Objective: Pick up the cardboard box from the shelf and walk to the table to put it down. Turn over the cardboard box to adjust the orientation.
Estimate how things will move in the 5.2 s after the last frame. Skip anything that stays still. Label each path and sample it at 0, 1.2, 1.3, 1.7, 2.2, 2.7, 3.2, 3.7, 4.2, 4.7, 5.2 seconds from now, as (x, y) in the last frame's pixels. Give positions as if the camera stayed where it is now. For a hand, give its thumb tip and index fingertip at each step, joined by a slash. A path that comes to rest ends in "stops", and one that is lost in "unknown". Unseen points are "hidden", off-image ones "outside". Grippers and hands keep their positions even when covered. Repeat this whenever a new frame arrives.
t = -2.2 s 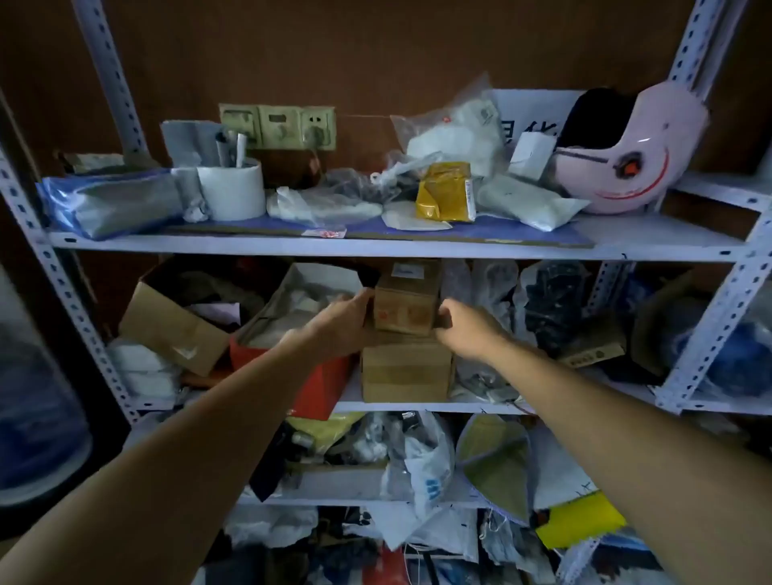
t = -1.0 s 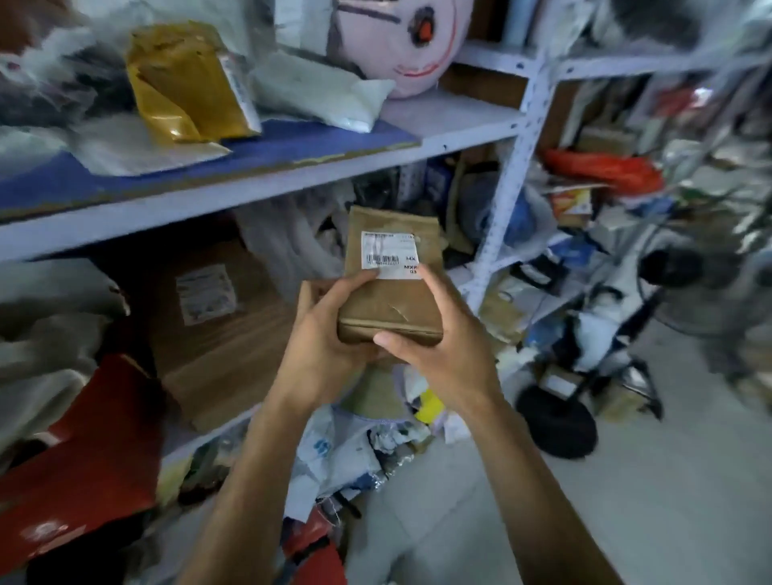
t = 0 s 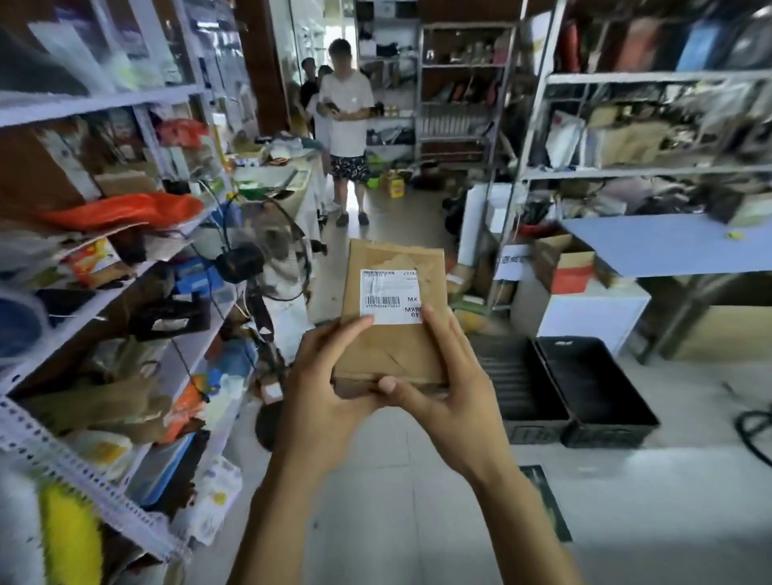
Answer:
small sealed cardboard box with white label: (393, 316) outside outside outside outside outside outside outside outside (752, 220) (752, 232)
left hand: (398, 394)/(373, 315) outside outside outside outside outside outside outside outside (765, 227)/(754, 218) (771, 240)/(761, 231)
right hand: (384, 382)/(425, 300) outside outside outside outside outside outside outside outside (769, 230)/(758, 215) (769, 232)/(757, 226)

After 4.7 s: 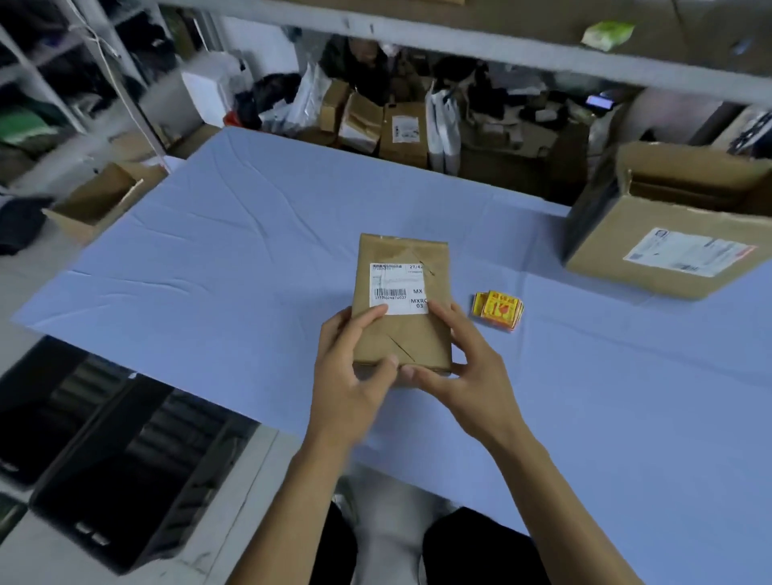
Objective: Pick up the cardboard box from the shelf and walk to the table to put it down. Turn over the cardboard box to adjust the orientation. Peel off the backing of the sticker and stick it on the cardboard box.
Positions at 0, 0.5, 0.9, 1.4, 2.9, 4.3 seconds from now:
small sealed cardboard box with white label: (402, 304) (394, 339) (404, 331) (386, 328) (380, 320) (380, 320)
left hand: (390, 355)/(387, 305) (425, 402)/(411, 355) (421, 404)/(401, 364) (342, 366)/(353, 325) (508, 369)/(499, 336) (496, 312)/(487, 306)
right hand: (404, 370)/(430, 298) (418, 376)/(422, 332) (414, 370)/(422, 325) (414, 365)/(419, 318) (522, 366)/(545, 337) (529, 317)/(530, 322)

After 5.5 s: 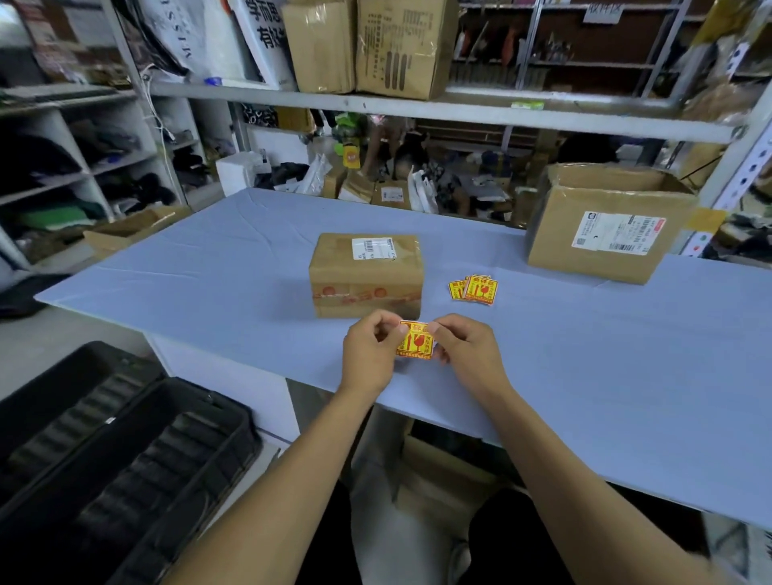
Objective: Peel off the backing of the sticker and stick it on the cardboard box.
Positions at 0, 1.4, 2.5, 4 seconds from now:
yellow and red fragile sticker: (416, 340) (416, 323) (418, 325) (417, 330)
left hand: (402, 324)/(403, 325) (416, 330)/(418, 331) stops
right hand: (434, 324)/(427, 335) (424, 331)/(412, 339) stops

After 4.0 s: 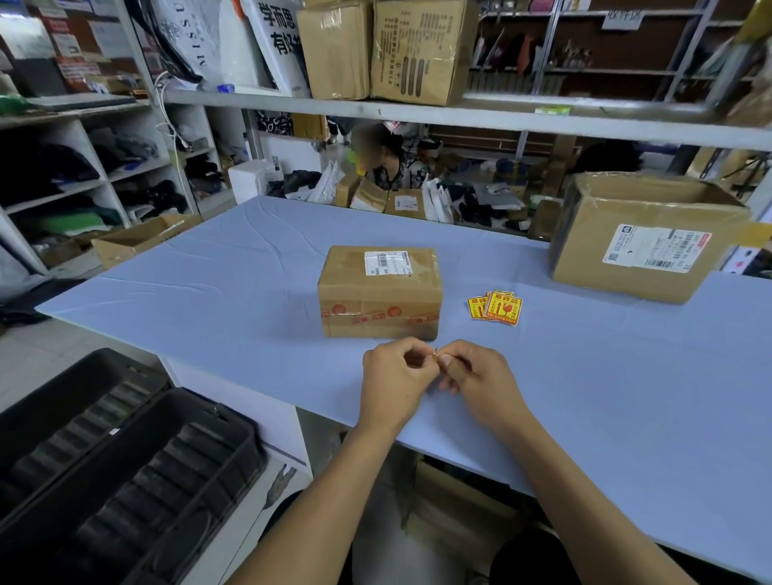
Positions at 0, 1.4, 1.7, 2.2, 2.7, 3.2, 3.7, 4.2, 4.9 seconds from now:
yellow and red fragile sticker: (435, 355) (444, 359) (442, 360) (431, 355) (436, 352) (409, 333) (423, 341) (421, 304) (421, 304)
white sticker backing paper: hidden hidden hidden (457, 356) (465, 323) stops
left hand: (432, 356)/(437, 356) (436, 354)/(443, 346) (433, 351)/(441, 354) (409, 343)/(416, 348) (406, 345)/(413, 348) (413, 339)/(414, 353) (401, 330)/(402, 336) (401, 303)/(402, 309) (405, 302)/(400, 313)
right hand: (443, 356)/(433, 367) (447, 355)/(437, 362) (442, 354)/(435, 365) (474, 354)/(463, 358) (512, 348)/(511, 348) (419, 348)/(421, 354) (439, 337)/(435, 350) (433, 303)/(436, 320) (432, 299)/(444, 321)

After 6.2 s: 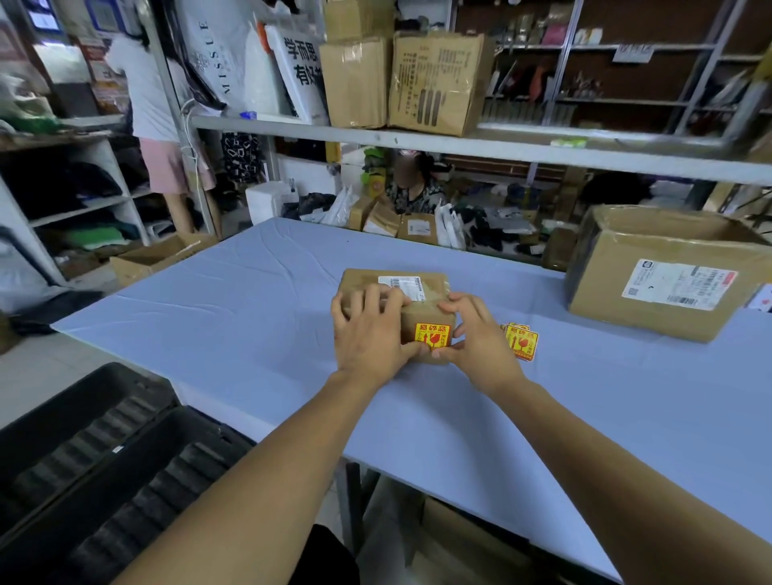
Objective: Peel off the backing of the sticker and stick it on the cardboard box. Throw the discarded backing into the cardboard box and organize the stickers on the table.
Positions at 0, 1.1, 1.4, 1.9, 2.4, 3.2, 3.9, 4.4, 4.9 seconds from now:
white sticker backing paper: (487, 369) (487, 369) (488, 364) (497, 385) (518, 406) (518, 427) (566, 431) (687, 244) (769, 116)
left hand: (425, 343)/(400, 301) (391, 341)/(392, 305) (464, 371)/(456, 344) (456, 366)/(458, 380) (479, 388)/(484, 390) (482, 395)/(484, 390) (497, 392)/(491, 389) (595, 303)/(595, 304) (661, 188)/(649, 190)
right hand: (432, 353)/(438, 310) (485, 352)/(482, 322) (473, 363)/(479, 368) (484, 375)/(488, 380) (480, 394)/(478, 392) (489, 396)/(484, 400) (506, 399)/(499, 406) (707, 326)/(700, 341) (736, 214)/(736, 220)

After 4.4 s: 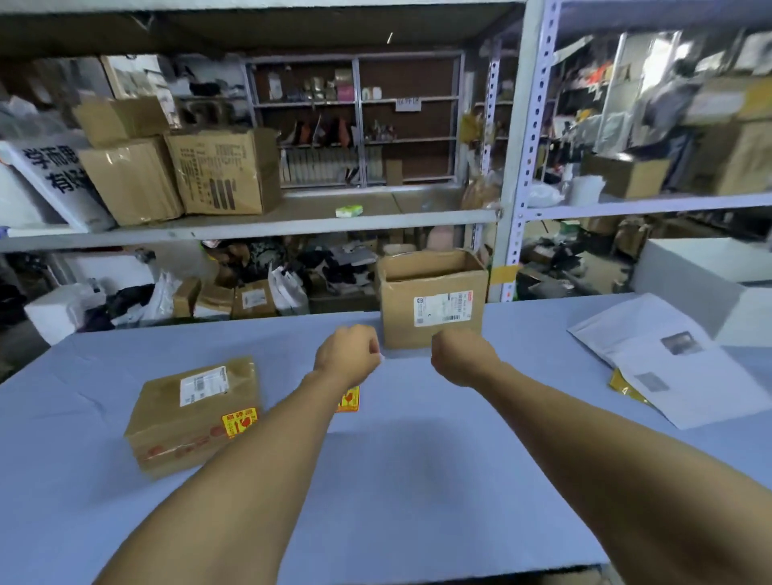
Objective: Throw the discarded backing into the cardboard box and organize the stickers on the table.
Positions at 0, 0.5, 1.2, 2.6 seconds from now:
small sealed cardboard box with white label: (195, 414) (195, 414) (195, 414) (347, 446)
yellow and red fragile sticker: (240, 422) hidden hidden (393, 477)
white sticker backing paper: (371, 341) (406, 249) hidden hidden
left hand: (376, 355)/(373, 358) (405, 247)/(398, 250) (296, 381)/(285, 361) (318, 503)/(300, 421)
right hand: (445, 350)/(446, 360) (449, 259)/(448, 265) (352, 371)/(352, 373) (394, 483)/(384, 420)

